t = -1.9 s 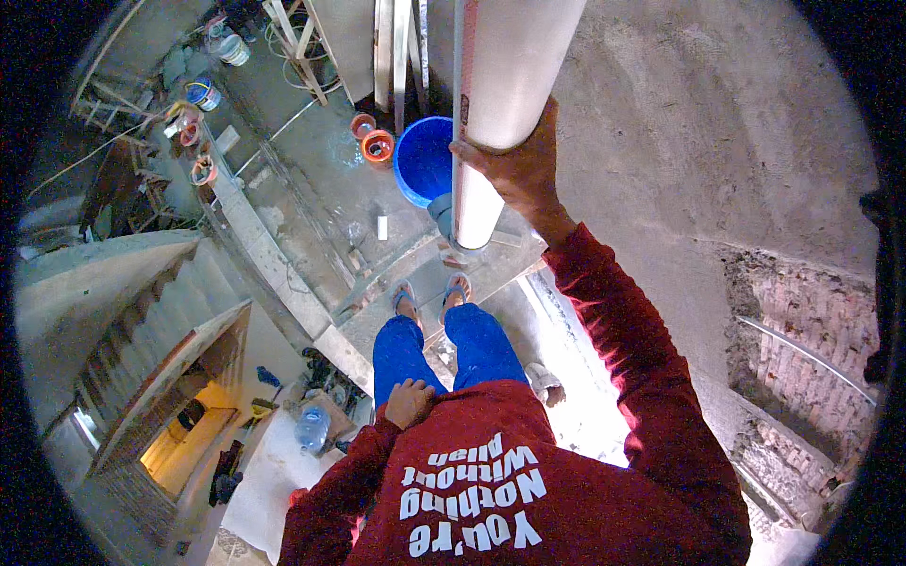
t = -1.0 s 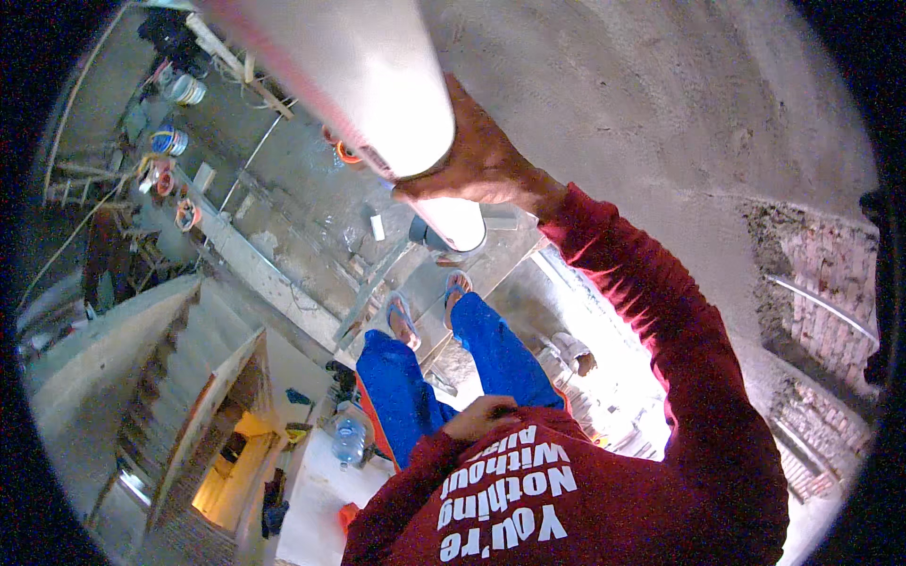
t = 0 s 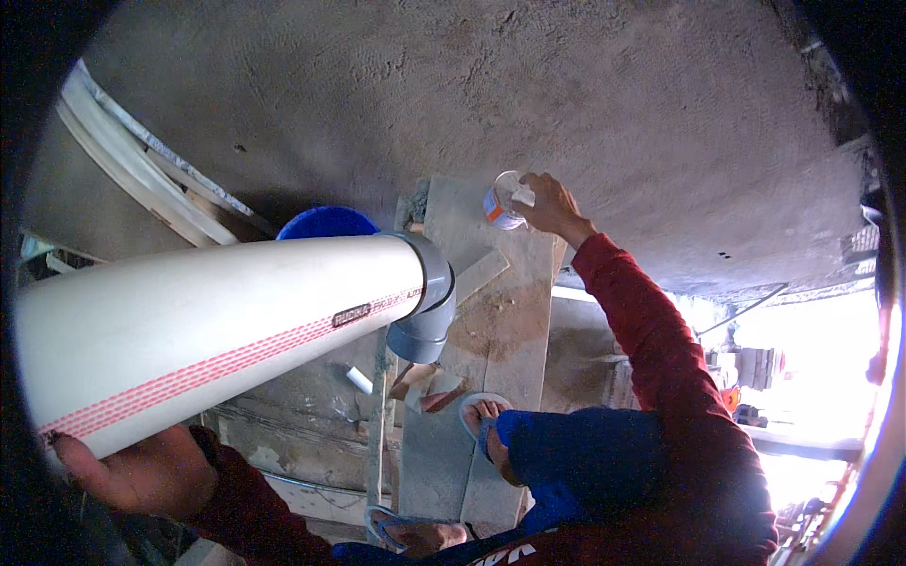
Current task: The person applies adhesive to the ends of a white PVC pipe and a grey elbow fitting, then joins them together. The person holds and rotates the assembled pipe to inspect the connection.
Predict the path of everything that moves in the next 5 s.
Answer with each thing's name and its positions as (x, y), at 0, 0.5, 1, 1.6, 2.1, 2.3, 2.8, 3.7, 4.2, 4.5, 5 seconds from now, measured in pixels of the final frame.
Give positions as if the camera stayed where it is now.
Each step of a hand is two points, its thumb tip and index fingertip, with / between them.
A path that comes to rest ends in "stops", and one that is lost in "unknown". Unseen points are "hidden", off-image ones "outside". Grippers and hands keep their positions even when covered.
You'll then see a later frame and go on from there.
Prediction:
white PVC pipe with grey elbow: (248, 323) (244, 285) (295, 175) (309, 146) (301, 145) (289, 153) (278, 166) (247, 214) (231, 245) (226, 247) (229, 240)
white cap with applicator brush: (522, 195) (520, 192) (556, 187) (561, 212) (510, 169) (494, 176) (487, 175) (474, 156) (466, 161) (476, 169) (481, 195)
left hand: (90, 402)/(53, 385) (75, 383)/(67, 328) (109, 171)/(129, 118) (174, 84)/(190, 49) (174, 91)/(181, 60) (160, 104)/(169, 75) (133, 130)/(143, 100) (82, 256)/(81, 203) (69, 344)/(63, 264) (65, 350)/(58, 272) (67, 305)/(63, 256)
right hand: (510, 201)/(523, 182) (515, 209)/(526, 190) (555, 194)/(564, 175) (571, 207)/(562, 201) (521, 175)/(510, 153) (505, 180)/(493, 159) (494, 185)/(484, 162) (485, 169)/(470, 144) (482, 174)/(463, 149) (485, 187)/(468, 157) (485, 213)/(478, 175)

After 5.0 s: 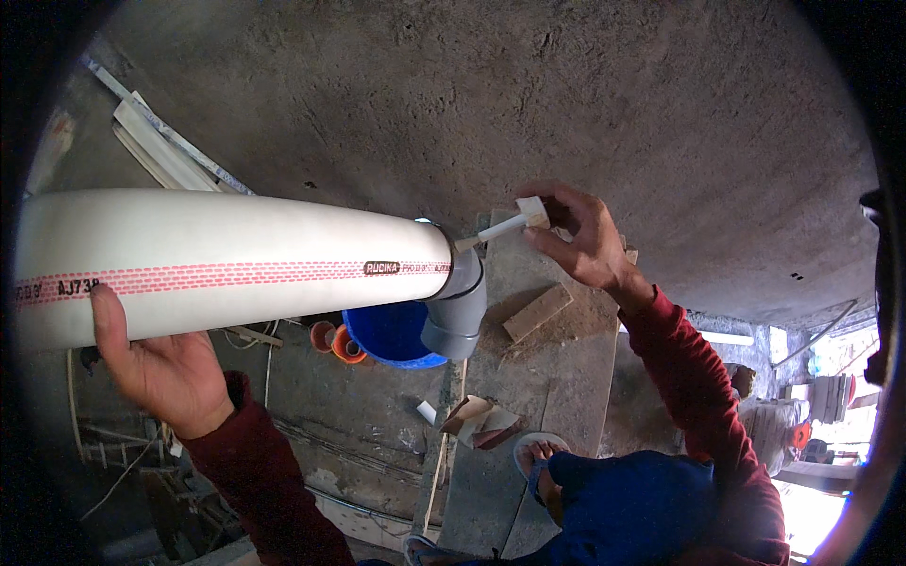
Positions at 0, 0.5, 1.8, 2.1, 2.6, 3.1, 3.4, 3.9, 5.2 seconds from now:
white PVC pipe with grey elbow: (255, 262) (249, 261) (282, 272) (282, 273) (279, 272) (275, 277) (278, 273) (275, 272) (231, 247)
white cap with applicator brush: (524, 216) (522, 229) (580, 229) (581, 231) (591, 244) (580, 226) (589, 223) (611, 224) (509, 216)
left hand: (94, 298)/(102, 261) (91, 283)/(105, 254) (79, 333)/(84, 296) (80, 338)/(82, 300) (120, 317)/(89, 306) (76, 345)/(81, 303) (79, 330)/(83, 295) (84, 329)/(93, 295) (94, 253)/(113, 222)
right hand: (527, 236)/(519, 196) (526, 250)/(524, 208) (582, 240)/(572, 215) (586, 245)/(574, 219) (595, 259)/(588, 233) (587, 236)/(578, 213) (588, 233)/(586, 208) (613, 225)/(620, 208) (528, 216)/(514, 200)

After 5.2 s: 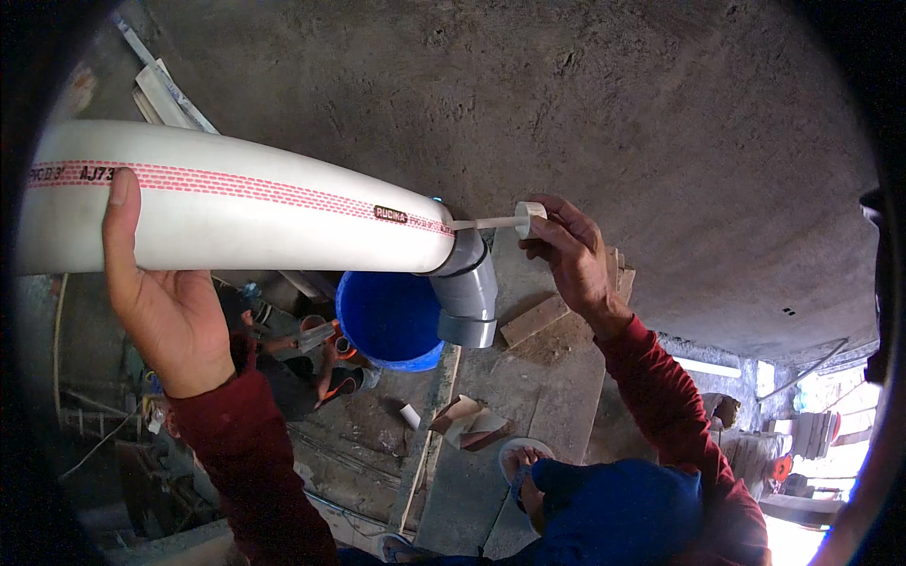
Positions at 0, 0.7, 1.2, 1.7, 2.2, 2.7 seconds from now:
white PVC pipe with grey elbow: (255, 208) (246, 220) (234, 229) (237, 232) (239, 242) (253, 261)
white cap with applicator brush: (520, 219) (510, 213) (506, 209) (509, 197) (490, 187) (454, 170)
left hand: (117, 186)/(137, 166) (106, 207)/(130, 181) (93, 221)/(116, 196) (84, 231)/(107, 207) (74, 251)/(96, 223) (71, 295)/(87, 250)
right hand: (538, 220)/(525, 205) (524, 226)/(525, 192) (519, 219)/(514, 188) (526, 212)/(517, 175) (510, 204)/(492, 165) (454, 173)/(444, 146)

